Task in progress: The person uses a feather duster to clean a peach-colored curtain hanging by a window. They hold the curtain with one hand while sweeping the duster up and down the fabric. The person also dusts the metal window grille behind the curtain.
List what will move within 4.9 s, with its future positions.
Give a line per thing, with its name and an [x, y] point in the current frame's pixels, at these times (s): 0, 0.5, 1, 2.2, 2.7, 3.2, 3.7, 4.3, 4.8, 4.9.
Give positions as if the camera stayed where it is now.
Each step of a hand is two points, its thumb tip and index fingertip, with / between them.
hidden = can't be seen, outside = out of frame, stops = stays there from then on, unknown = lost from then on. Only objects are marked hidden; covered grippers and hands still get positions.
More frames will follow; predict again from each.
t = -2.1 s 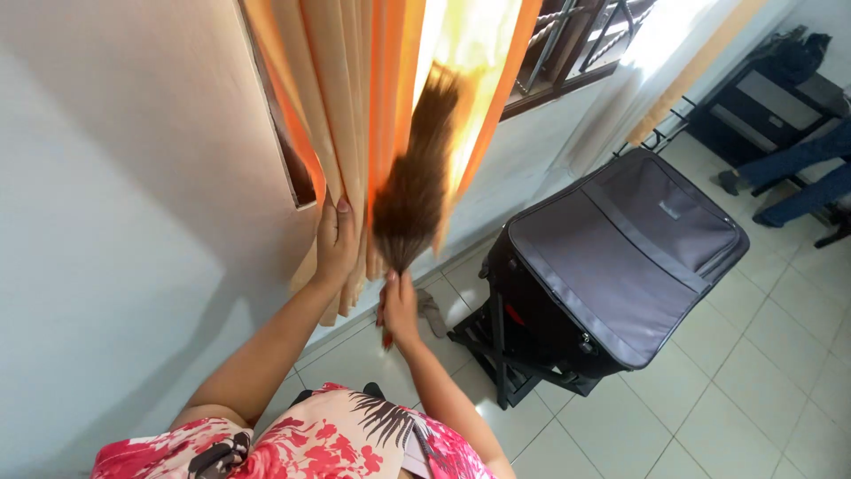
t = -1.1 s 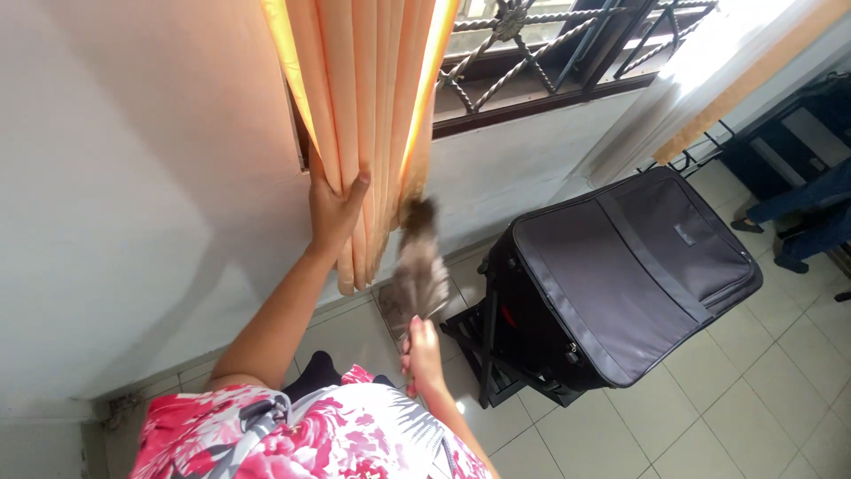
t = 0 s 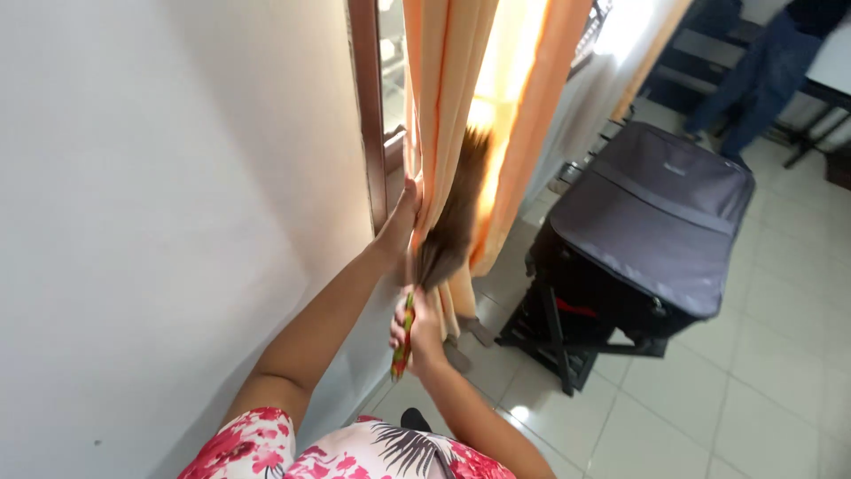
brown feather duster: [447, 239] [493, 241] [525, 274] [546, 323] [483, 382] [478, 326] [549, 273] [508, 301] [468, 371] [507, 335]
peach-colored curtain: [476, 126] [492, 133] [480, 161] [511, 168] [477, 179] [474, 178] [476, 181] [444, 182] [441, 206] [438, 205]
left hand: [404, 173]/[421, 160] [435, 198]/[477, 218] [464, 219]/[501, 230] [480, 264]/[502, 260] [472, 269]/[487, 243] [466, 256]/[476, 254] [463, 259]/[463, 276] [438, 259]/[445, 273] [441, 277]/[444, 288] [438, 281]/[439, 293]
right hand: [421, 288]/[406, 302] [455, 318]/[446, 311] [485, 337]/[475, 337] [504, 377]/[491, 379] [470, 408]/[461, 415] [456, 384]/[449, 390] [484, 375]/[474, 372] [479, 382]/[467, 391] [478, 406]/[469, 414] [497, 388]/[485, 397]

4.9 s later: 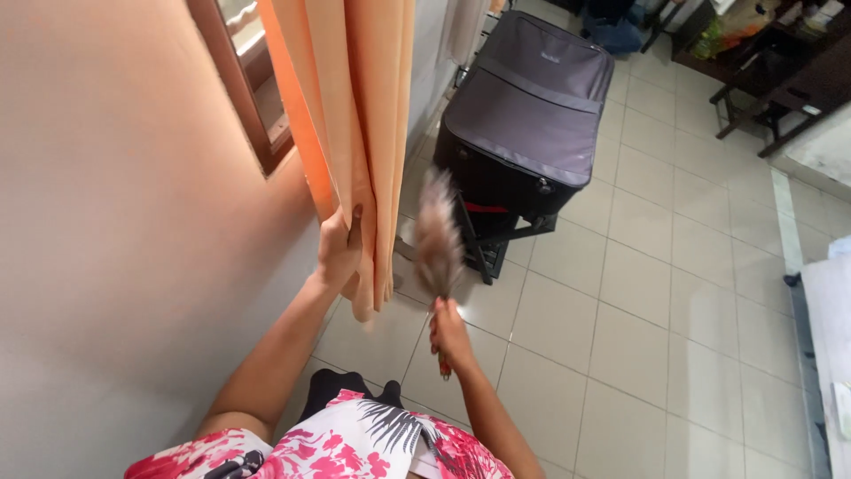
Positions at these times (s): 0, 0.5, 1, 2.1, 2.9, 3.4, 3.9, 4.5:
brown feather duster: [439, 253] [362, 244] [478, 214] [365, 164] [388, 239] [420, 265] [429, 109] outside
peach-colored curtain: [346, 126] [333, 79] [318, 68] [298, 31] [334, 23] [242, 83] [170, 27] outside
left hand: [361, 209]/[365, 222] [323, 235]/[326, 243] [317, 183]/[253, 135] [326, 135]/[323, 111] [366, 116]/[312, 58] outside unknown
right hand: [437, 302]/[428, 313] [383, 317]/[381, 315] [466, 272]/[457, 278] [377, 227]/[374, 243] [407, 275]/[409, 286] [446, 289]/[450, 298] [447, 192]/[449, 195] outside

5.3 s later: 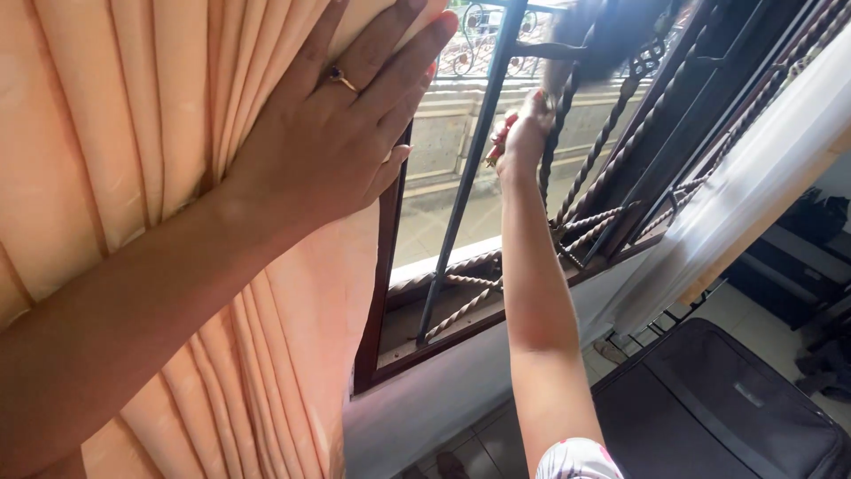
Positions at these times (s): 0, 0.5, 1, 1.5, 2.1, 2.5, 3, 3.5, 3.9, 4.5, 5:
brown feather duster: [598, 40] [562, 130] [548, 180] [530, 124] [537, 110] [488, 113] [465, 114] [468, 116] [558, 156] [555, 169] [544, 102]
peach-colored curtain: [213, 193] [214, 223] [219, 235] [243, 256] [262, 273] [283, 285] [293, 275] [279, 283] [256, 282] [246, 280] [206, 225]
left hand: [408, 143]/[442, 46] [394, 111]/[432, 41] [408, 133]/[430, 67] [413, 158]/[433, 96] [420, 165]/[439, 111] [420, 166]/[443, 114] [418, 166]/[438, 113] [420, 166]/[439, 110] [425, 160]/[443, 110] [415, 170]/[428, 121] [413, 164]/[434, 117]
right hand: [531, 92]/[526, 96] [496, 156]/[479, 171] [490, 188]/[480, 199] [480, 177]/[472, 192] [486, 172]/[476, 179] [490, 175]/[485, 171] [482, 178]/[480, 165] [477, 180]/[476, 168] [508, 181]/[490, 192] [498, 193]/[478, 201] [495, 175]/[503, 166]

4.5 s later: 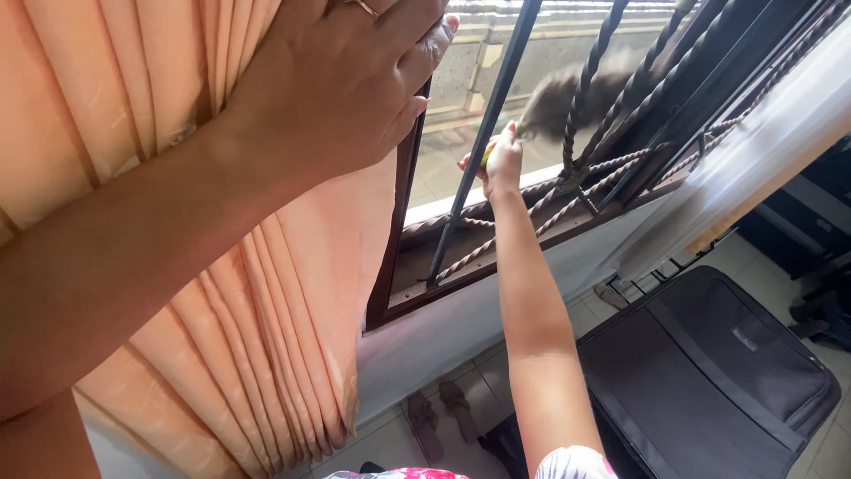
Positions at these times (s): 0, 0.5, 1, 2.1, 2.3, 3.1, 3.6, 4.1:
brown feather duster: [582, 101] [580, 13] outside [494, 355] [446, 360] [438, 137] [490, 161] [500, 149]
peach-colored curtain: [213, 213] [153, 142] [122, 153] [204, 246] [196, 261] [186, 242] [213, 230] [205, 231]
left hand: [419, 84]/[438, 14] [418, 74]/[447, 6] [406, 88]/[415, 26] [404, 109]/[423, 36] [401, 138]/[429, 77] [398, 128]/[395, 95] [390, 130]/[410, 78] [386, 131]/[411, 82]
right hand: [514, 127]/[491, 136] [513, 105]/[522, 95] [495, 100]/[488, 90] [491, 450]/[493, 448] [473, 476]/[477, 456] [402, 277]/[394, 283] [425, 202]/[415, 192] [431, 196]/[416, 198]

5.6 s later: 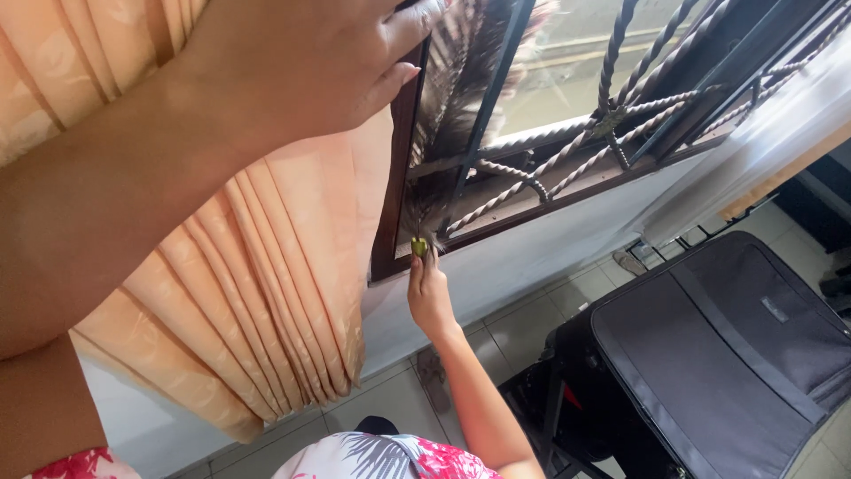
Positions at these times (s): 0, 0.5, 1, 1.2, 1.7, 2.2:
brown feather duster: [459, 106] [448, 298] [536, 230] [539, 152] outside [622, 10]
peach-colored curtain: hidden hidden [232, 203] [218, 181] [191, 136] [206, 115]
right hand: [421, 257]/[426, 232] [482, 410]/[480, 410] [536, 376]/[527, 373] [530, 295]/[533, 280] [548, 41]/[545, 35] [541, 62]/[522, 59]

